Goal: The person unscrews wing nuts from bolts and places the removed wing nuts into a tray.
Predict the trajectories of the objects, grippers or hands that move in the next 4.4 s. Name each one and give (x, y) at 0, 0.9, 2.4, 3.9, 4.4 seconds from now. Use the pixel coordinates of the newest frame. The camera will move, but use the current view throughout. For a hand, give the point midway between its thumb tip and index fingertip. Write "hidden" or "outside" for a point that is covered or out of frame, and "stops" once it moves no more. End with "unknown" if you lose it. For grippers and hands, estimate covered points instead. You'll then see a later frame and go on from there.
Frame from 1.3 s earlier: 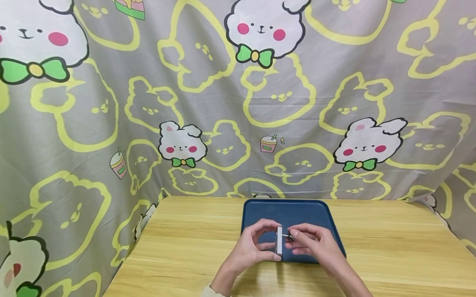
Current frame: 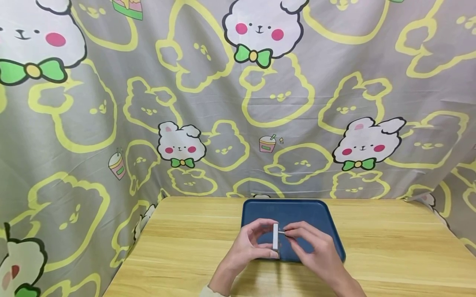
right hand: (287, 241) (291, 229) (287, 237) (291, 228) (289, 236)

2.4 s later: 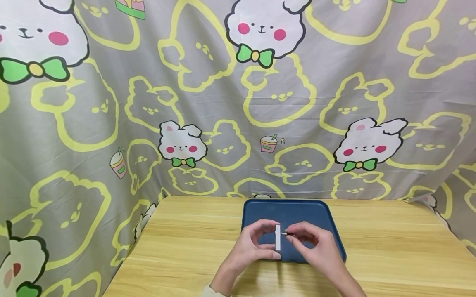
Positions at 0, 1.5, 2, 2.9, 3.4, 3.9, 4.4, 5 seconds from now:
right hand: (288, 237) (292, 228) (290, 236) (288, 239) (287, 242) (287, 233) (290, 230) (289, 237)

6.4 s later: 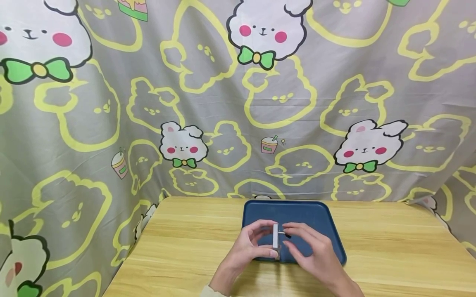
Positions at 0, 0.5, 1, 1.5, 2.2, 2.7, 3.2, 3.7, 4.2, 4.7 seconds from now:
right hand: (285, 239) (292, 230) (291, 234) (288, 237) (286, 241) (286, 238) (291, 231) (291, 234) (291, 236) (289, 238)

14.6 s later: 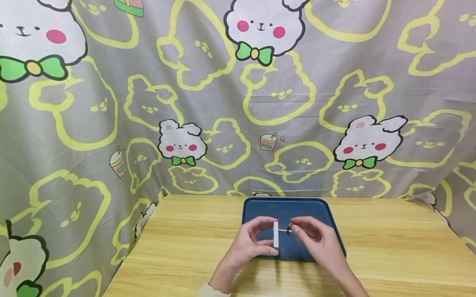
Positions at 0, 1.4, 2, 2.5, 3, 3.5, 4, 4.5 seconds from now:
right hand: (292, 225) (288, 237) (288, 238) (291, 228) (292, 231) (291, 234) (288, 237) (288, 239)

